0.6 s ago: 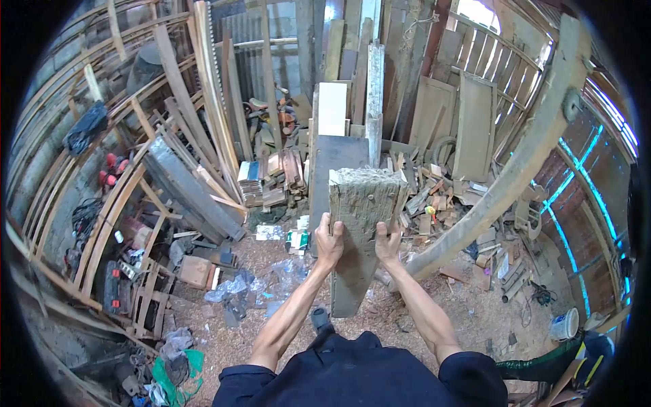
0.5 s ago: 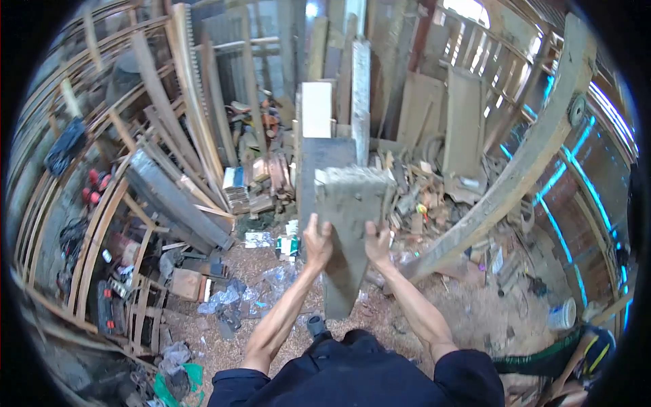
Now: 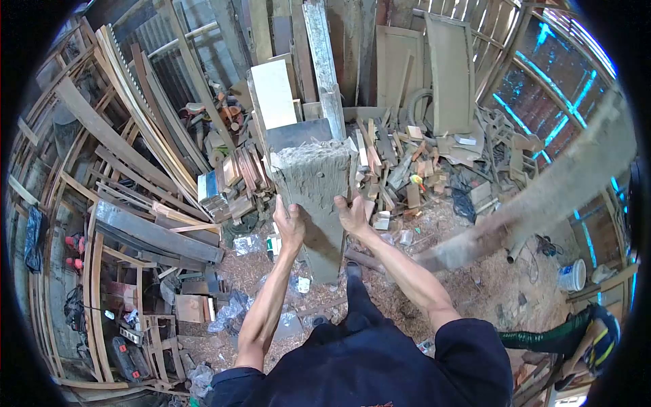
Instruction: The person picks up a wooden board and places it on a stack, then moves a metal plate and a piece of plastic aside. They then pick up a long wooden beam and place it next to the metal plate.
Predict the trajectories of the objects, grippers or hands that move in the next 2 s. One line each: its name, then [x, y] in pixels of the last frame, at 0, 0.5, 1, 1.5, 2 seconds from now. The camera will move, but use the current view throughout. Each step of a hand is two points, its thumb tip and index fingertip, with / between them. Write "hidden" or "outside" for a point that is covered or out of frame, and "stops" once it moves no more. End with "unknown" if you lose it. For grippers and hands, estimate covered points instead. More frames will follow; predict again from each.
weathered gray wooden board: [319, 212] [353, 154] [361, 156] [354, 145] [346, 148]
left hand: [295, 205]/[284, 191] [338, 150]/[334, 152] [352, 155]/[345, 157] [344, 135]/[338, 135] [339, 140]/[330, 134]
right hand: [335, 200]/[338, 182] [360, 150]/[368, 141] [368, 152]/[371, 143] [361, 132]/[367, 133] [348, 130]/[356, 134]

